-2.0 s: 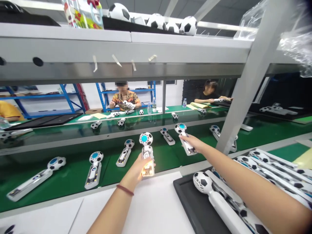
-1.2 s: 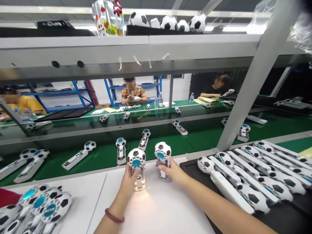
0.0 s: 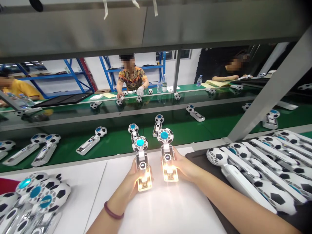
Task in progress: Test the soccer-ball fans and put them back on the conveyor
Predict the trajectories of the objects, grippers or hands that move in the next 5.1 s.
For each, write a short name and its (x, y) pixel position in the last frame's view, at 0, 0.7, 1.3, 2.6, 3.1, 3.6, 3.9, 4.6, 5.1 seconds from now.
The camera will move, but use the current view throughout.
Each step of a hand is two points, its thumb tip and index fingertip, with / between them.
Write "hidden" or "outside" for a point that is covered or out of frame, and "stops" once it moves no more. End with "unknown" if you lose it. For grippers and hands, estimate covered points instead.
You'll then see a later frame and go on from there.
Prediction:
soccer-ball handheld fan: (142, 163) (142, 163) (143, 164) (132, 183) (143, 143) (146, 130) (150, 130) stops
soccer-ball handheld fan: (168, 155) (167, 156) (167, 156) (234, 143) (186, 125) (170, 119) (165, 126) stops
soccer-ball handheld fan: (92, 140) (92, 140) (92, 140) (92, 140) (92, 140) (129, 135) (136, 134) (140, 136) (142, 171)
soccer-ball handheld fan: (134, 133) (134, 133) (134, 133) (134, 133) (134, 133) (134, 133) (177, 131) (176, 130) (186, 138)
left hand: (148, 171)/(145, 159) (147, 168)/(143, 157) (149, 173)/(144, 159) (126, 171)/(127, 150) unknown
right hand: (166, 163)/(164, 148) (166, 165)/(164, 151) (168, 170)/(164, 149) (206, 137)/(207, 127) unknown

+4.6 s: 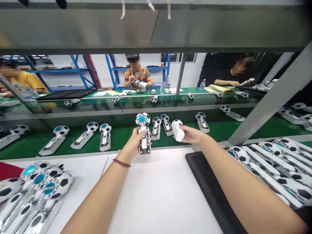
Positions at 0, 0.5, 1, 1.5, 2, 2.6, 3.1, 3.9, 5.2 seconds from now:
soccer-ball handheld fan: (144, 133) (145, 165) (137, 155) (145, 157) (145, 156) (145, 155) (145, 154) (145, 153) (149, 153)
soccer-ball handheld fan: (178, 131) (189, 137) (179, 148) (167, 149) (170, 146) (169, 146) (168, 148) (169, 145) (170, 145)
left hand: (147, 129)/(144, 130) (135, 130)/(154, 144) (128, 138)/(137, 142) (145, 157)/(146, 158) (149, 165)/(147, 156) (149, 163)/(146, 155) (149, 162)/(147, 155) (147, 161)/(145, 154) (151, 165)/(145, 154)
right hand: (178, 128)/(175, 130) (191, 124)/(178, 128) (180, 136)/(174, 137) (164, 153)/(165, 148) (169, 155)/(168, 143) (168, 155)/(167, 143) (166, 157)/(166, 143) (167, 156)/(167, 143) (167, 157)/(168, 141)

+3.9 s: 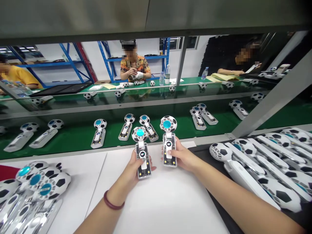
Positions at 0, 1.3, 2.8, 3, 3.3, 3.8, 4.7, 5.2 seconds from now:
soccer-ball handheld fan: (142, 152) (146, 153) hidden hidden (160, 114) (165, 113) stops
soccer-ball handheld fan: (169, 141) (171, 141) hidden (192, 110) (187, 115) stops
soccer-ball handheld fan: (127, 127) (127, 127) (127, 127) (127, 127) (127, 127) (170, 120) (149, 152) (150, 156)
soccer-ball handheld fan: (149, 128) (149, 128) (149, 128) (149, 128) (185, 123) (193, 116) (172, 146) (172, 145)
right hand: (167, 152)/(168, 137) (168, 153)/(168, 135) (234, 89)/(225, 83) (176, 114)/(179, 102) (178, 122)/(183, 110) (185, 114)/(186, 115) (167, 153)/(165, 142) (169, 155)/(169, 143)

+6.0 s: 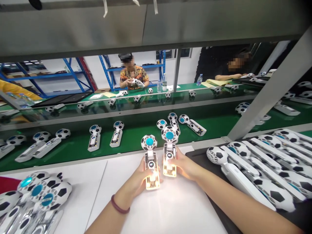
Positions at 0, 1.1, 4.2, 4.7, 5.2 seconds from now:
soccer-ball handheld fan: (151, 162) (152, 162) (182, 118) stops
soccer-ball handheld fan: (170, 151) (171, 150) (198, 116) stops
soccer-ball handheld fan: (117, 134) (117, 134) (155, 124) (141, 150) (150, 163)
soccer-ball handheld fan: (163, 127) (163, 127) hidden (181, 142) (167, 150)
left hand: (157, 170)/(154, 158) (157, 171)/(154, 158) (160, 128)/(147, 113) (149, 151)/(137, 132) (154, 160)/(149, 150)

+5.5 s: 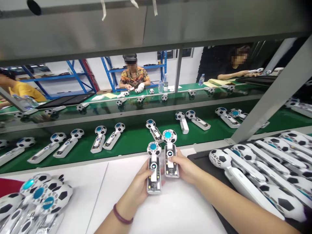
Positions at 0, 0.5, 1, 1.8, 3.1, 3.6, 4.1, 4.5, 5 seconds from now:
soccer-ball handheld fan: (154, 168) (152, 165) (153, 164) (152, 164) (144, 168) (165, 139) (180, 119) stops
soccer-ball handheld fan: (171, 153) (169, 152) (169, 152) (168, 152) (195, 160) (196, 134) (197, 123) stops
soccer-ball handheld fan: (114, 136) (114, 136) (114, 136) (114, 136) (114, 136) (114, 136) (159, 128) (164, 126) (160, 169)
soccer-ball handheld fan: (155, 131) (155, 131) (155, 131) (155, 131) (155, 131) (155, 131) (186, 123) (204, 119) (200, 143)
left hand: (156, 169)/(155, 157) (157, 167)/(155, 154) (156, 168)/(151, 153) (155, 170)/(148, 154) (148, 180)/(134, 147) unknown
right hand: (168, 158)/(169, 148) (169, 160)/(168, 148) (168, 161)/(167, 147) (168, 165)/(167, 147) (183, 165)/(177, 145) unknown

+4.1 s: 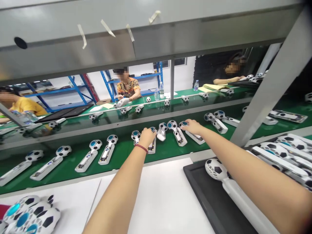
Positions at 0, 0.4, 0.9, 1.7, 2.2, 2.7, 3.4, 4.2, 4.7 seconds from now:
soccer-ball handheld fan: (152, 140) (157, 138) (148, 187) (137, 184) stops
soccer-ball handheld fan: (177, 134) (195, 129) (176, 174) (154, 175) stops
left hand: (158, 132)/(156, 131) (162, 136)/(160, 137) (148, 163)/(153, 165) (142, 193)/(140, 179) (143, 194)/(141, 180) (143, 193)/(141, 180) (144, 198)/(141, 179) stops

